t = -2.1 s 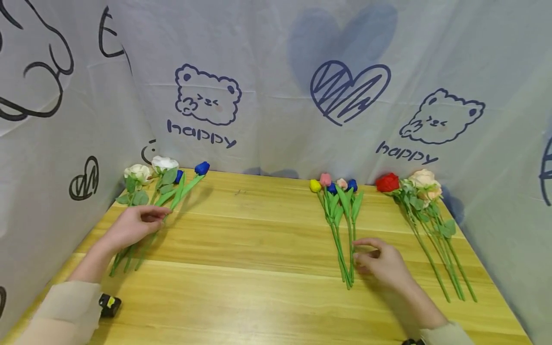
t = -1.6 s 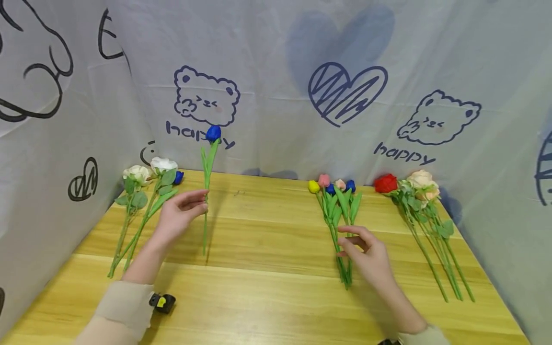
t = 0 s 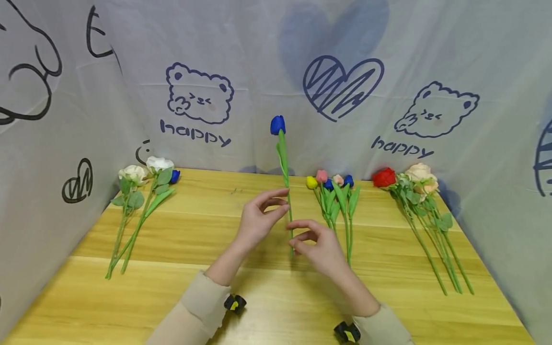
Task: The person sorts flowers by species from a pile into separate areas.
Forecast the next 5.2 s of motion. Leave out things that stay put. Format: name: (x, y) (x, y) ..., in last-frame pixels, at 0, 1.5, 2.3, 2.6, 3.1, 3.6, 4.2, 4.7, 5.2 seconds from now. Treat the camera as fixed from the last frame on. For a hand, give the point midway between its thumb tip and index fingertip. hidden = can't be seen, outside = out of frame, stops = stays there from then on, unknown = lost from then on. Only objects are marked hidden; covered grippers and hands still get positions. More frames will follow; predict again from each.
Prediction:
blue tulip: (286, 182) (347, 218) stops
white rose: (145, 208) (145, 208) (140, 210) (146, 211) (147, 211) (146, 207) (168, 186) (233, 174) (282, 173)
left hand: (285, 197) (166, 207) (152, 224) (151, 225) (149, 225) (150, 220) (177, 200) (239, 193) (285, 195)
right hand: (287, 231) (344, 245) (342, 247) (342, 246) (342, 247) (341, 243) (336, 222) (299, 224) (283, 230)

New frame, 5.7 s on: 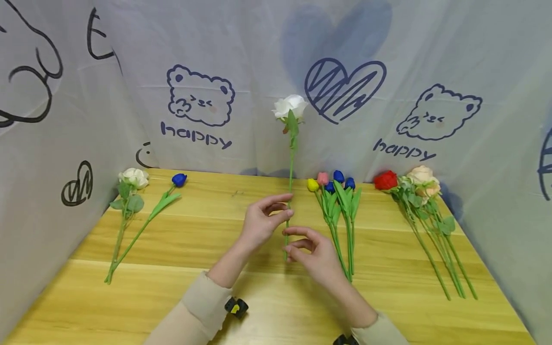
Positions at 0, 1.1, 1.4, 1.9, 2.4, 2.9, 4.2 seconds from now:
white rose: (291, 180) (333, 175) (358, 183) (404, 198) (422, 220) (419, 225) (422, 224)
left hand: (289, 202) (263, 200) (234, 199) (184, 207) (153, 224) (151, 229) (158, 222)
right hand: (283, 236) (320, 236) (345, 238) (395, 250) (433, 259) (434, 264) (432, 259)

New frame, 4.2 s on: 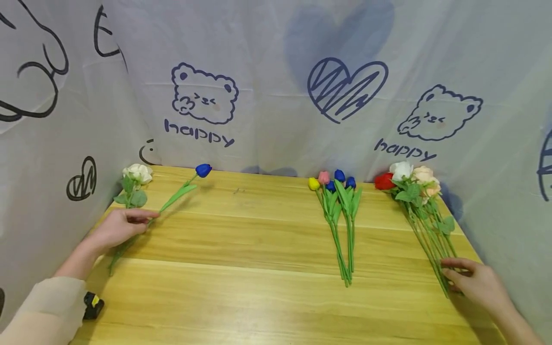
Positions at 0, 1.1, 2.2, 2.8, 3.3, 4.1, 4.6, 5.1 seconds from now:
blue tulip: (162, 210) (244, 176) (294, 181) (299, 176) (318, 176) (335, 208) (342, 214) (346, 215)
left hand: (160, 218) (241, 191) (290, 195) (289, 193) (259, 191) (188, 203) (156, 214) (146, 225)
right hand: (431, 258) (335, 218) (291, 224) (297, 222) (315, 222) (341, 239) (345, 244) (345, 245)

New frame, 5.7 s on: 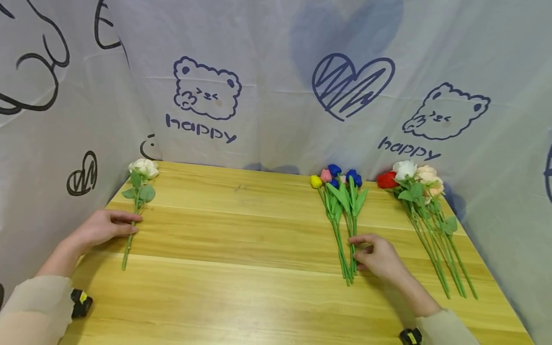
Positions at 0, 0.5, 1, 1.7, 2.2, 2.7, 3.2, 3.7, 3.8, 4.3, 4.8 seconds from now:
cream rose: (136, 211) (138, 207) (158, 183) (244, 178) (295, 179) (300, 182) (303, 182) (345, 183) (358, 182) (430, 213) (438, 222)
left hand: (147, 220) (149, 215) (173, 197) (249, 197) (296, 201) (301, 205) (304, 202) (332, 207) (338, 209) (335, 225) (334, 231)
right hand: (346, 244) (346, 242) (356, 222) (325, 221) (296, 229) (299, 230) (301, 230) (339, 229) (352, 229) (419, 244) (428, 250)

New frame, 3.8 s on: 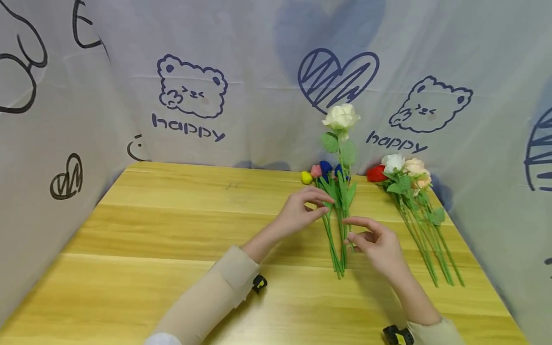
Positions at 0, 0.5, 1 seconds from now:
cream rose: (344, 177) (416, 206) (425, 214)
left hand: (327, 205) (326, 220) (325, 226)
right hand: (341, 224) (407, 236) (417, 241)

